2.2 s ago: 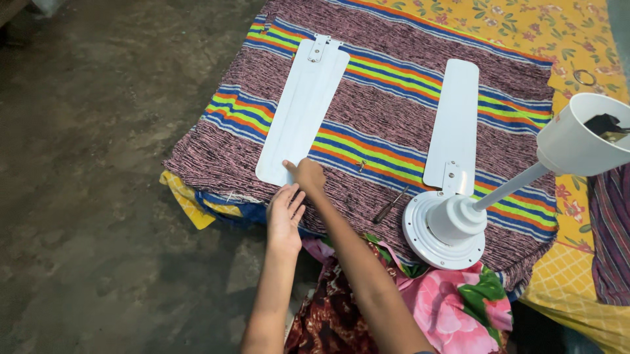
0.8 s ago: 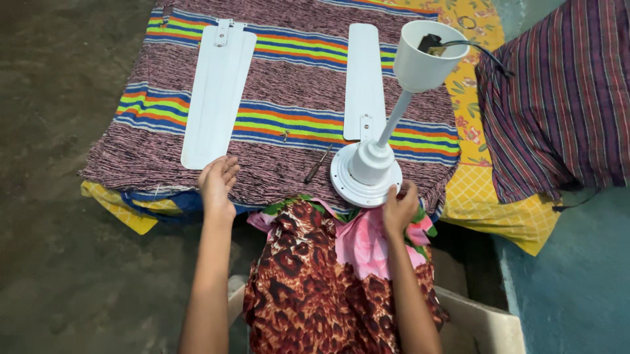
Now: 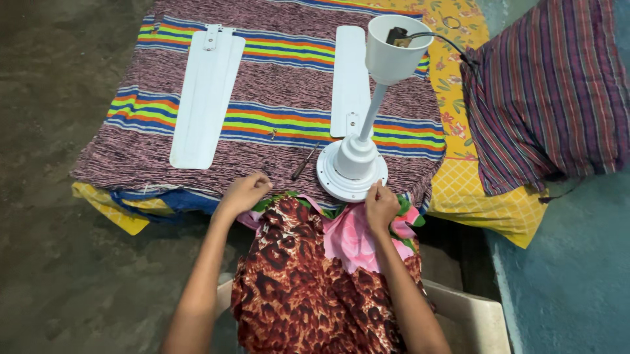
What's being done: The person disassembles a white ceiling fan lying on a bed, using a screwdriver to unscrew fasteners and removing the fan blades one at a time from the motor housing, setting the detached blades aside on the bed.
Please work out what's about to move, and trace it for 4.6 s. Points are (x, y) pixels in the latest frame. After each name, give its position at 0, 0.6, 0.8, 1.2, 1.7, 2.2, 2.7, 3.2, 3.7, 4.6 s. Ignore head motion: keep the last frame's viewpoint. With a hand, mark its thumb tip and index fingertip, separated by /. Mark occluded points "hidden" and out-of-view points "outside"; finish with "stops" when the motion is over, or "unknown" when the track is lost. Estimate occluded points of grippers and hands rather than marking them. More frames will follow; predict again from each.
dark-handled screwdriver: (304, 162) (304, 162) (307, 164) (307, 165) (300, 162) (277, 154) (287, 146) stops
left hand: (272, 185)/(267, 183) (307, 170)/(295, 151) (312, 171)/(297, 158) (301, 170)/(296, 170) (289, 172)/(287, 162) (278, 161)/(267, 157) (294, 166)/(276, 148) (300, 153)/(279, 146) (293, 149)/(271, 143) (255, 156)/(268, 162)
right hand: (373, 181)/(375, 178) (367, 180)/(375, 173) (365, 182)/(376, 174) (354, 181)/(372, 177) (349, 182)/(373, 175) (358, 179)/(378, 160) (366, 172)/(375, 152) (369, 165)/(370, 144) (373, 160)/(370, 144) (389, 155)/(388, 146)

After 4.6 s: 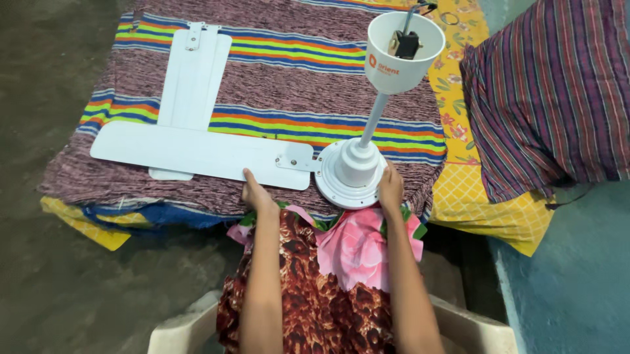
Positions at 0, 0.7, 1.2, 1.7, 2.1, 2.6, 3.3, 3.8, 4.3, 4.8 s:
dark-handled screwdriver: (277, 154) (277, 154) (277, 154) (277, 154) (277, 154) (277, 154) (277, 154) (277, 153) (270, 158) (277, 183)
left hand: (244, 163)/(259, 169) (256, 192)/(261, 200) (232, 203)/(232, 199) (227, 207)/(231, 199) (234, 231)/(245, 225) (260, 242)/(259, 234) (284, 164)/(270, 168) (285, 164)/(274, 173) (271, 153)/(267, 162) (282, 174)/(277, 173)
right hand: (386, 161)/(385, 151) (375, 173)/(386, 158) (373, 170)/(382, 154) (373, 166)/(381, 150) (373, 165)/(380, 152) (374, 168)/(382, 156) stops

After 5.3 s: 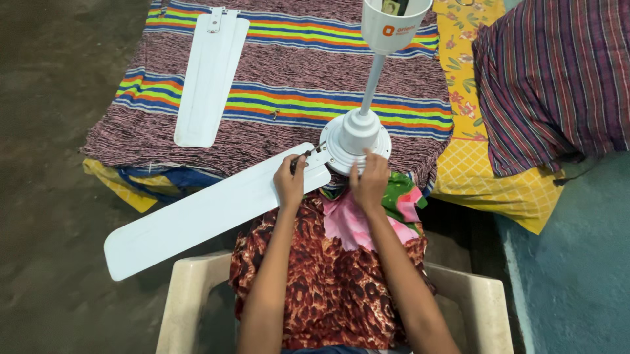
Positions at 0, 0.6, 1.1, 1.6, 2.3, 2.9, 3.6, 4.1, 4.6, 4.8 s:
dark-handled screwdriver: (303, 157) (317, 166) (351, 157) (354, 158) (349, 156) (344, 157) (340, 144) (336, 135) (339, 140) (338, 141)
left hand: (303, 158)/(300, 158) (325, 171)/(315, 164) (321, 160)/(313, 156) (318, 160)/(315, 161) stops
right hand: (355, 161)/(367, 147) (322, 174)/(322, 156) (351, 158)/(352, 156) (354, 157)/(357, 156) (348, 154)/(352, 159) (343, 155)/(349, 162) (334, 143)/(345, 144) (328, 128)/(335, 121) (339, 132)/(343, 125) (337, 131)/(342, 123)

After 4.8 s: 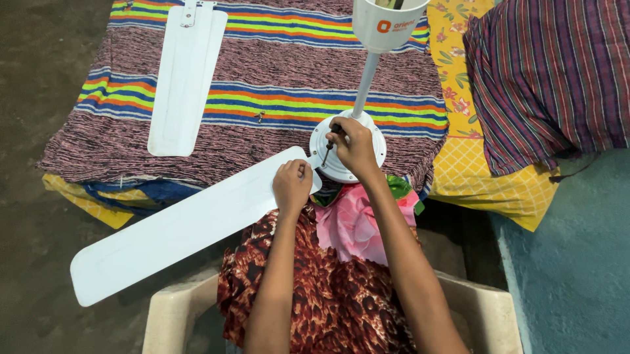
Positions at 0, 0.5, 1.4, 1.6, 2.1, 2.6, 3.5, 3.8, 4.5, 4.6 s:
dark-handled screwdriver: (330, 145) (328, 135) (315, 144) (314, 144) (321, 143) (334, 146) (328, 144) (329, 145) (323, 143) (322, 144)
left hand: (309, 165)/(306, 169) (331, 139)/(332, 126) (322, 147)/(324, 141) (322, 148)/(324, 142) (328, 142)/(332, 134) (335, 142)/(340, 132) (331, 145)/(334, 134) (331, 144)/(335, 135) (328, 147)/(330, 137) (327, 147)/(328, 138)
right hand: (328, 134)/(333, 125) (328, 138)/(329, 127) (310, 109)/(318, 133) (310, 107)/(316, 133) (318, 104)/(324, 130) (337, 107)/(341, 132) (321, 120)/(333, 137) (323, 122)/(335, 138) (316, 127)/(328, 140) (309, 124)/(327, 138)

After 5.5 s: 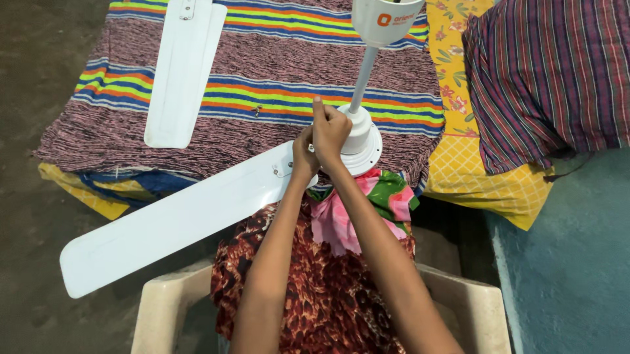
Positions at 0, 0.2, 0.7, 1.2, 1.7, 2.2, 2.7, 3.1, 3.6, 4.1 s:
dark-handled screwdriver: (318, 141) (318, 140) (317, 139) (316, 142) (302, 144) (304, 146) (307, 144) (312, 139) (306, 138) (301, 141)
left hand: (329, 139)/(324, 124) (327, 136)/(324, 127) (331, 139)/(323, 136) (324, 146)/(329, 141) (292, 115)/(314, 113) (319, 143)/(315, 139) (316, 147)/(320, 140) (322, 146)/(327, 139) (314, 143)/(317, 131) (315, 140)/(316, 132)
right hand: (318, 97)/(321, 123) (316, 95)/(322, 122) (310, 103)/(323, 125) (312, 108)/(321, 131) (294, 109)/(309, 118) (301, 103)/(307, 131) (298, 111)/(310, 132) (299, 124)/(313, 134) (289, 130)/(296, 132) (289, 118)/(304, 125)

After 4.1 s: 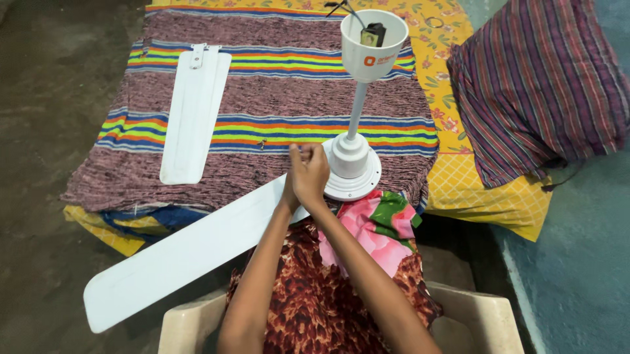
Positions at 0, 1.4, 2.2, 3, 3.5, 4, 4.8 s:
dark-handled screwdriver: (305, 167) (317, 176) (314, 183) (312, 175) (312, 182) (307, 183) (304, 183)
left hand: (319, 165)/(319, 158) (325, 176)/(321, 178) (322, 190)/(321, 179) (319, 181)/(325, 180) (316, 182)/(315, 180) (315, 189)/(315, 183) (286, 172)/(293, 169)
right hand: (293, 147)/(307, 152) (313, 145)/(313, 161) (303, 156)/(307, 178) (301, 159)/(307, 160) (301, 156)/(310, 172) (293, 162)/(307, 177) (285, 165)/(291, 164)

